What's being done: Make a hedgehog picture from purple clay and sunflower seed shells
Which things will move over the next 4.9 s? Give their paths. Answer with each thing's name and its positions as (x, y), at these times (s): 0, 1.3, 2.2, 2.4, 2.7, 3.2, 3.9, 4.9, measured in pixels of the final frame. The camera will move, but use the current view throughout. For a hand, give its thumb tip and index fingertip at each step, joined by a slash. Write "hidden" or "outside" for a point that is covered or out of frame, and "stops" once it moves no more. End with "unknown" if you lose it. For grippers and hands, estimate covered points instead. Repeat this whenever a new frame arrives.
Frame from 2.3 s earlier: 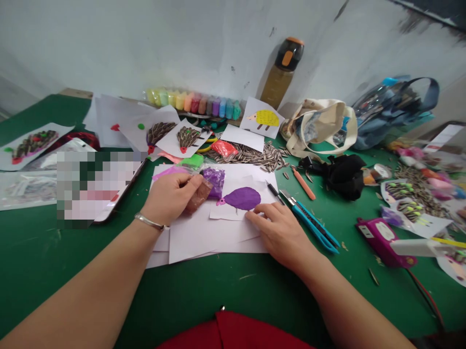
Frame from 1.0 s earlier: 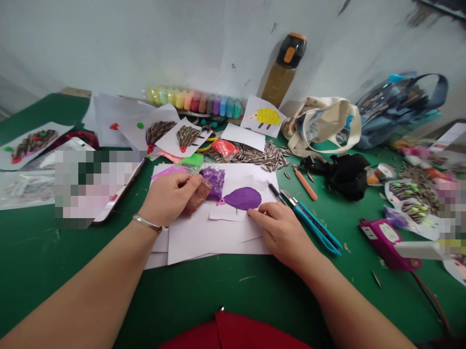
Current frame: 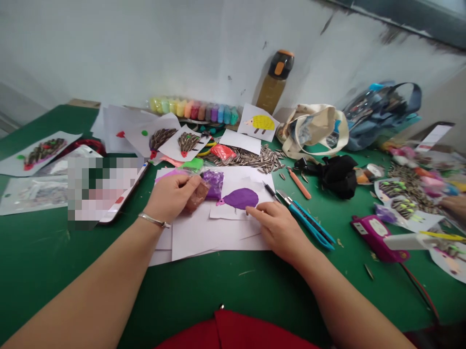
small plastic bag of brown clay: (197, 196) (216, 213) (216, 218) (222, 205) (218, 205) (221, 198) (226, 210) (227, 216)
left hand: (201, 177)/(199, 190) (228, 196)/(225, 203) (230, 203)/(226, 209) (224, 192)/(222, 189) (228, 198)/(226, 204) (227, 200)/(226, 212) (227, 203)/(225, 217) (228, 207)/(226, 223)
right hand: (265, 221)/(245, 211) (228, 203)/(229, 204) (231, 207)/(231, 213) (234, 199)/(233, 205) (226, 203)/(226, 207) (220, 210)/(229, 213) (232, 211)/(235, 216) (233, 213)/(229, 224)

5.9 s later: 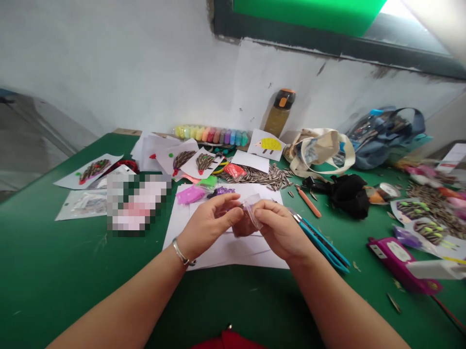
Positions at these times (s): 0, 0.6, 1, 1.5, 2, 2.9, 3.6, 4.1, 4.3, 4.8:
small plastic bag of brown clay: (245, 221) (239, 228) (242, 229) (238, 226) (237, 228) (242, 226) (237, 229) (235, 229) stops
right hand: (253, 214)/(258, 222) (248, 219)/(248, 226) (249, 222)/(248, 231) (243, 226)/(241, 218) (247, 221)/(239, 216) (251, 213)/(248, 211) (248, 218)/(246, 214) (245, 219)/(242, 217) (244, 219)/(242, 221) (245, 225)/(244, 227)

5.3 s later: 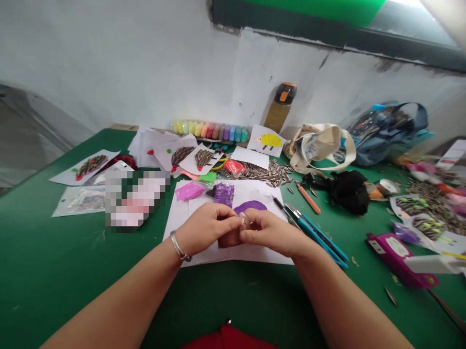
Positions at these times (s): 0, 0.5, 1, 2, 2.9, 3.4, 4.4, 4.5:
small plastic bag of brown clay: (232, 235) (232, 226) (213, 205) (205, 203) stops
left hand: (243, 221)/(239, 231) (237, 212)/(233, 224) (218, 192)/(210, 210) (249, 215)/(247, 225) (244, 208)/(239, 214) (245, 209)/(240, 215) (256, 217)/(248, 228) (256, 216)/(249, 229)
right hand: (240, 237)/(247, 235) (248, 218)/(254, 222) (264, 197)/(256, 204) (245, 216)/(242, 216) (280, 195)/(273, 198) (267, 203)/(261, 207) (248, 221)/(241, 217) (248, 222)/(241, 220)

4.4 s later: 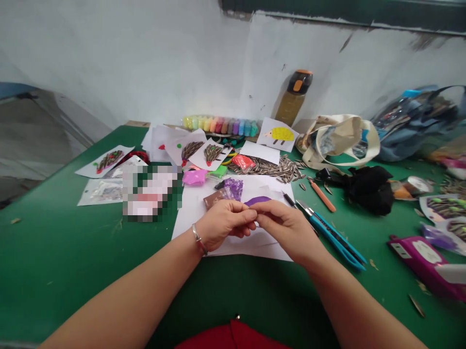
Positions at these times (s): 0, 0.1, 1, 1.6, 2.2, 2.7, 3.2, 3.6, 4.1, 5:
left hand: (264, 211)/(256, 222) (265, 210)/(257, 223) (260, 214)/(256, 219) (241, 195)/(237, 197) (238, 193)/(237, 197) (237, 193)/(236, 197) (237, 192)/(235, 196) (237, 192)/(235, 196) (238, 193)/(237, 197) (252, 215)/(251, 221)
right hand: (256, 216)/(249, 211) (256, 216)/(249, 215) (262, 213)/(259, 216) (265, 210)/(254, 211) (257, 214)/(254, 216) (260, 216)/(251, 214) (262, 219)/(253, 220) (267, 223)/(255, 223) (264, 219)/(249, 215) (250, 217)/(242, 209)

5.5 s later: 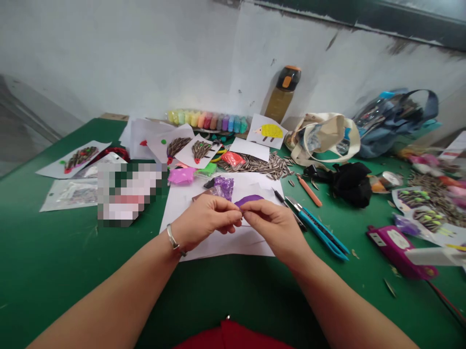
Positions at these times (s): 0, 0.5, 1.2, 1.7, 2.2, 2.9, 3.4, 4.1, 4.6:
small plastic bag of brown clay: (201, 196) (215, 201) (234, 208) (242, 213) (240, 218) (247, 220) (242, 215) (232, 214) (187, 174)
left hand: (247, 214)/(243, 223) (238, 198)/(236, 211) (240, 215)/(239, 188) (246, 222)/(250, 200) (251, 229)/(256, 209) (254, 234)/(263, 204) (257, 228)/(257, 207) (238, 194)/(236, 205) (216, 186)/(220, 178)
right hand: (245, 213)/(239, 211) (250, 209)/(244, 210) (253, 205)/(247, 202) (253, 208)/(245, 207) (248, 214)/(250, 215) (251, 218)/(259, 215) (251, 216)/(253, 216) (261, 198)/(252, 203) (258, 204)/(256, 201)

